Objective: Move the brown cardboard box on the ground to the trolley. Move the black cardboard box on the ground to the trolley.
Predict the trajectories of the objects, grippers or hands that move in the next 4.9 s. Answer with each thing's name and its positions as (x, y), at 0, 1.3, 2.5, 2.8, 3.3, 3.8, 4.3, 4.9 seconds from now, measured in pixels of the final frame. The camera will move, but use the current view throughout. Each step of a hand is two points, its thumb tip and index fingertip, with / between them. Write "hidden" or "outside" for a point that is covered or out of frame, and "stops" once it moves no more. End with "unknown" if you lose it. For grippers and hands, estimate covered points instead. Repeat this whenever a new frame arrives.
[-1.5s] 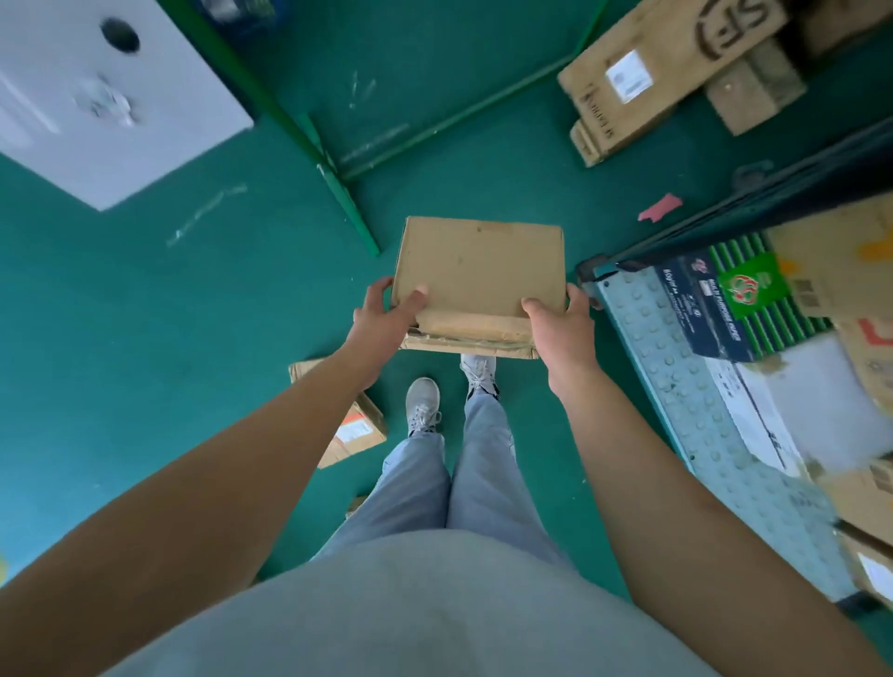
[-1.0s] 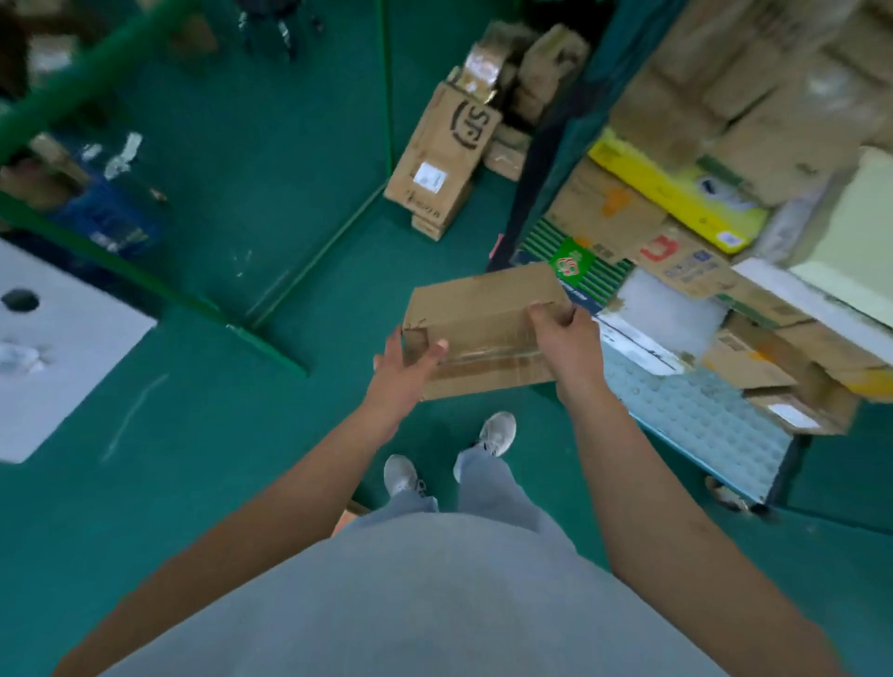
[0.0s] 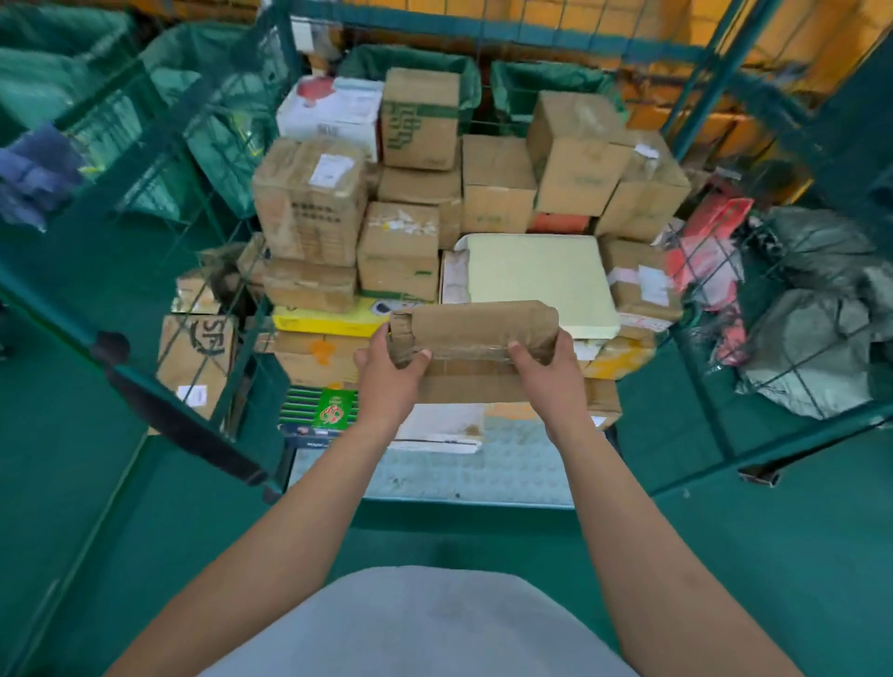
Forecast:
plain brown taped cardboard box: (472, 352) (475, 159) (495, 133) (495, 133) (495, 133) hidden hidden hidden
left hand: (425, 348)/(388, 322) (477, 158)/(469, 176) (516, 132)/(498, 126) (535, 163)/(523, 156) (647, 303)/(640, 298) (821, 604)/(807, 577) outside outside
right hand: (512, 340)/(541, 329) (520, 109)/(520, 92) (508, 156)/(519, 142) (538, 177)/(548, 175) (658, 339)/(654, 338) (839, 660)/(826, 649) outside outside

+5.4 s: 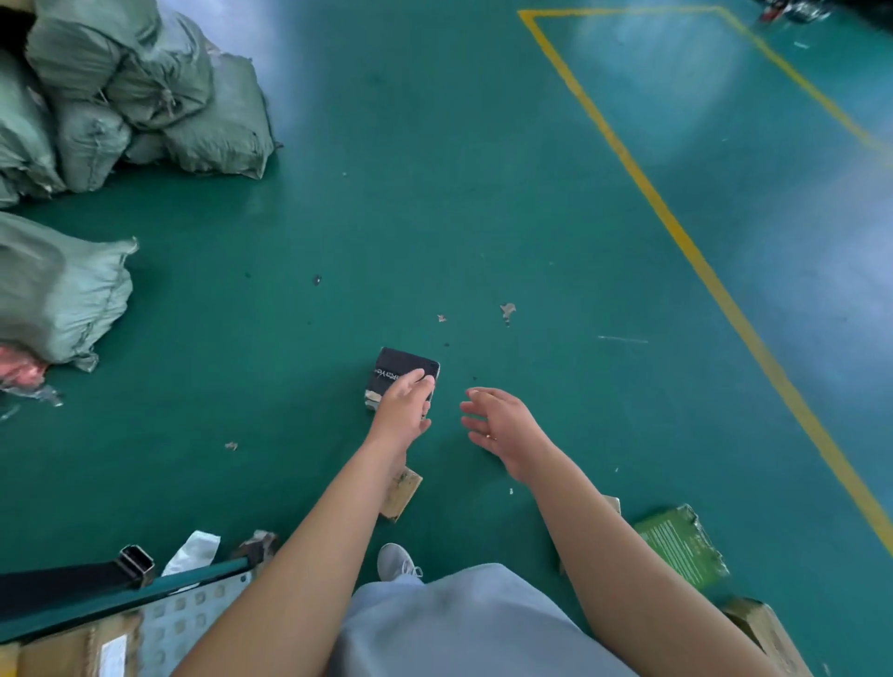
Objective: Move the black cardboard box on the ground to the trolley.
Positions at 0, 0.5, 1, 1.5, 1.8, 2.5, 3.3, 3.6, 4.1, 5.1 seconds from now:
black and white cardboard box: (400, 377) (400, 377) (400, 377) (400, 377) (400, 377) (394, 383) (382, 363) (365, 415) outside outside
left hand: (427, 378)/(425, 371) (420, 344)/(415, 347) (412, 315)/(405, 321) (398, 369)/(397, 373) (404, 386)/(399, 394) (399, 395)/(392, 416) (354, 370)/(359, 396) (331, 443)/(335, 478) outside unknown
right hand: (472, 395)/(466, 397) (463, 353)/(457, 358) (463, 304)/(462, 313) (447, 358)/(445, 362) (435, 375)/(437, 377) (420, 372)/(427, 367) (384, 307)/(389, 298) (355, 349)/(360, 338) outside/(291, 641) outside

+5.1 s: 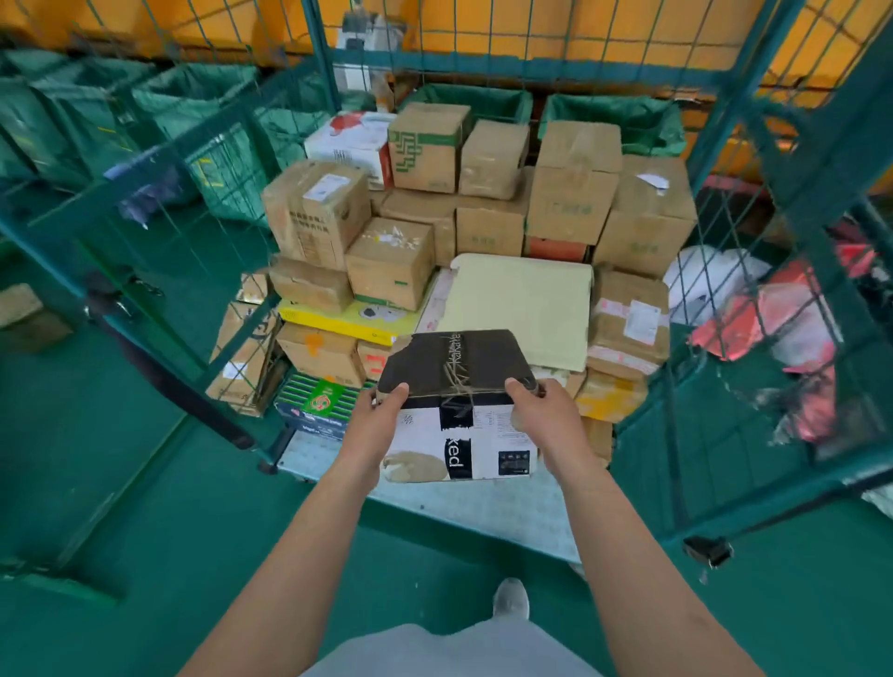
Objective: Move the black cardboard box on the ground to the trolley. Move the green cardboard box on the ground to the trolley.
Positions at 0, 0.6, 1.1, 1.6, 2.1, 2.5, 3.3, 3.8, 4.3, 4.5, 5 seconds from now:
black and white cardboard box: (456, 405) (451, 266) (393, 198) (378, 191) (407, 202) (455, 232) (449, 242) (441, 236) (452, 259) (452, 259) hidden
left hand: (402, 378)/(373, 379) (401, 295)/(400, 284) (355, 223)/(357, 211) (338, 212)/(343, 198) (369, 225)/(371, 214) (415, 241)/(421, 232) (423, 271)/(421, 261) (415, 279)/(413, 274) (503, 376)/(511, 376) (561, 480)/(569, 473) outside
right hand: (511, 376)/(518, 397) (502, 276)/(494, 277) (438, 217)/(435, 213) (414, 213)/(412, 209) (439, 225)/(445, 223) (488, 262)/(493, 258) (463, 276)/(493, 265) (451, 279)/(480, 267) (536, 403)/(560, 405) (588, 539)/(596, 537) outside

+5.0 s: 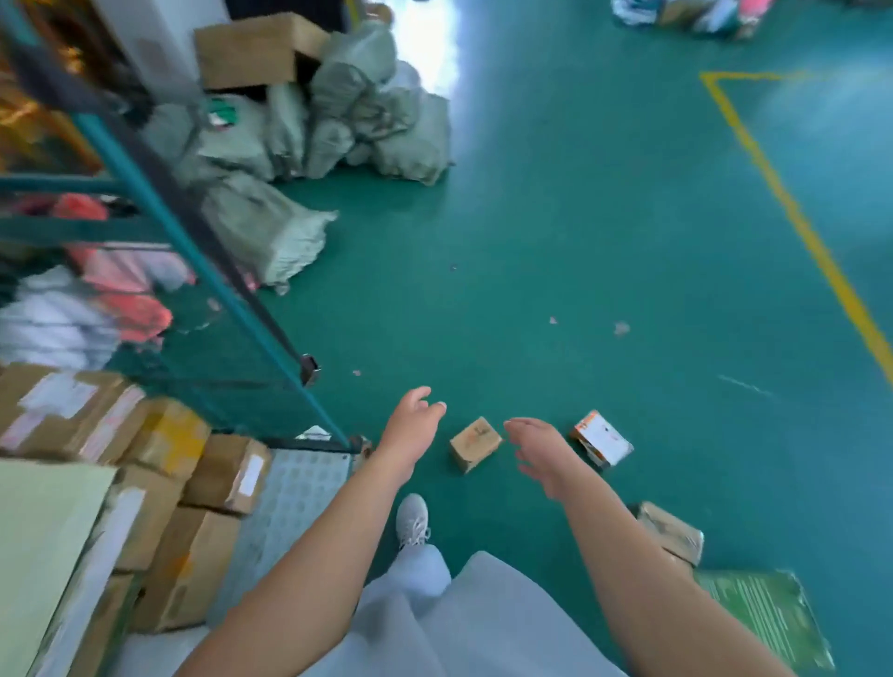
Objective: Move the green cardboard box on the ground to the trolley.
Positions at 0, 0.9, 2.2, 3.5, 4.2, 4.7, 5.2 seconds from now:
green box with rope handle: (767, 617) (767, 617) (767, 617) (773, 614) (859, 500) (786, 468) (596, 541)
left hand: (442, 405)/(433, 392) (670, 421)/(666, 415) (729, 569)/(716, 561) (762, 577)/(747, 566) (824, 458)/(787, 460) (740, 470)/(710, 462) (557, 603)/(528, 600)
right hand: (506, 429)/(503, 427) (684, 481)/(676, 483) (755, 640)/(746, 634) (775, 654)/(756, 669) outside/(871, 581) (837, 512)/(816, 527) (659, 539)/(649, 527)

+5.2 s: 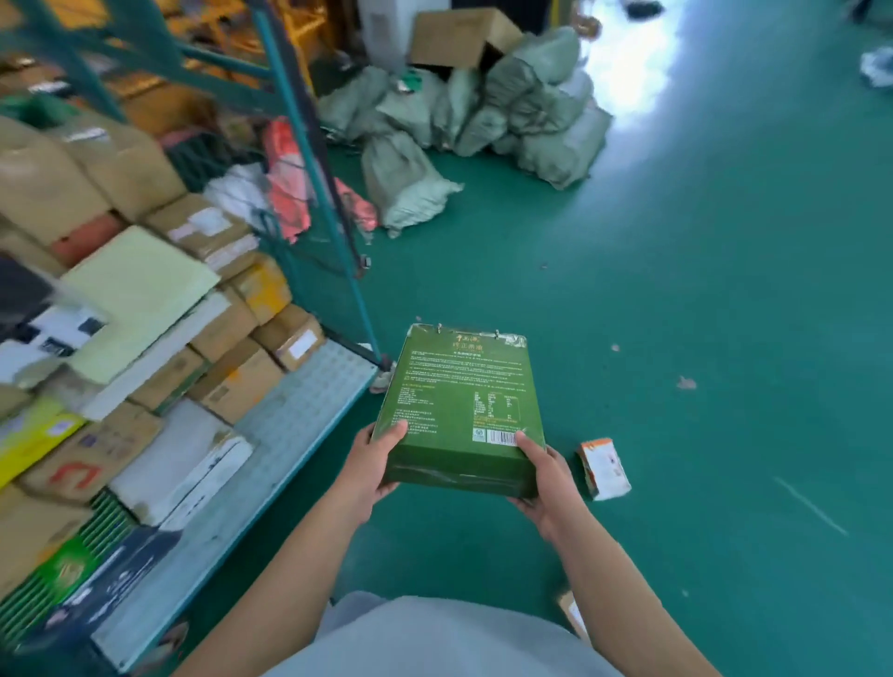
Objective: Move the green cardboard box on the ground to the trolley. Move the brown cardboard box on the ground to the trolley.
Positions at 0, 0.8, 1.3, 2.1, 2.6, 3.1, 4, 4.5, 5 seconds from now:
green box with rope handle: (462, 409) (98, 429) (84, 361) (143, 270) (137, 272) (148, 278) stops
left hand: (407, 424)/(397, 426) outside outside (85, 273)/(96, 298) (92, 282)/(109, 291) (87, 279)/(87, 307) (181, 296)/(193, 301) (357, 334)/(363, 338) (501, 393)/(494, 394)
right hand: (512, 437)/(526, 448) (117, 429)/(172, 420) (94, 356)/(142, 358) (153, 229)/(173, 237) (153, 235)/(177, 236) (163, 253)/(188, 253) (257, 309)/(273, 325) (423, 398)/(424, 412) (573, 464)/(562, 471)

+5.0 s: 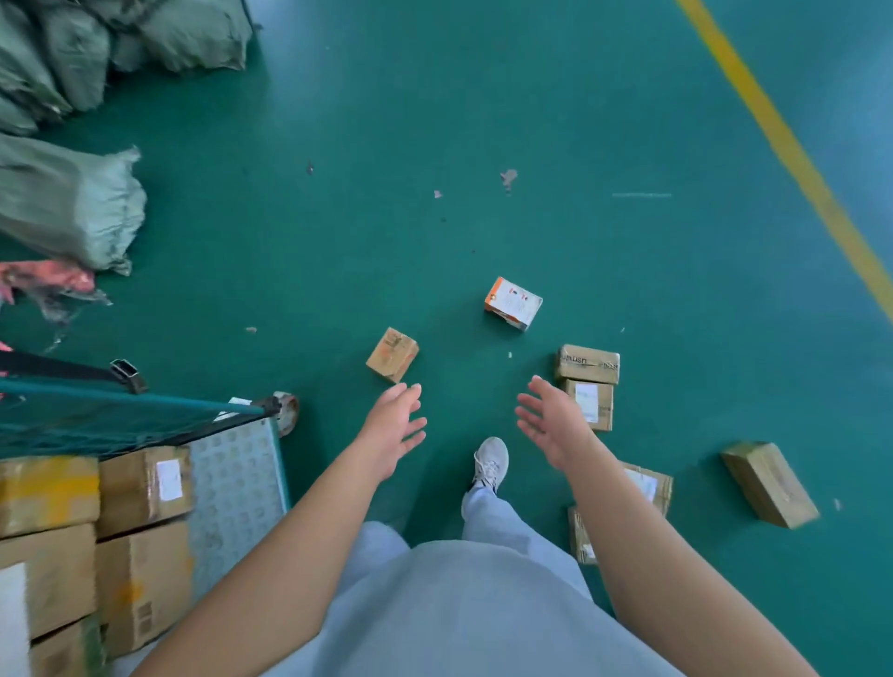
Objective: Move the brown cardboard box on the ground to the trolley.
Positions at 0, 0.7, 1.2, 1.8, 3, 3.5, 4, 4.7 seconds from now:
small brown box with red print: (392, 355) (392, 355) (392, 355) (388, 354) (317, 370) (205, 542) outside outside
left hand: (417, 388)/(409, 386) (377, 357)/(375, 364) (375, 350)/(376, 352) (373, 354)/(372, 366) (291, 400)/(309, 411) (171, 629)/(218, 593) outside outside
right hand: (533, 382)/(526, 391) (456, 348)/(458, 359) (412, 344)/(414, 348) (399, 344)/(405, 335) (334, 349)/(365, 355) (232, 512)/(259, 504) outside outside

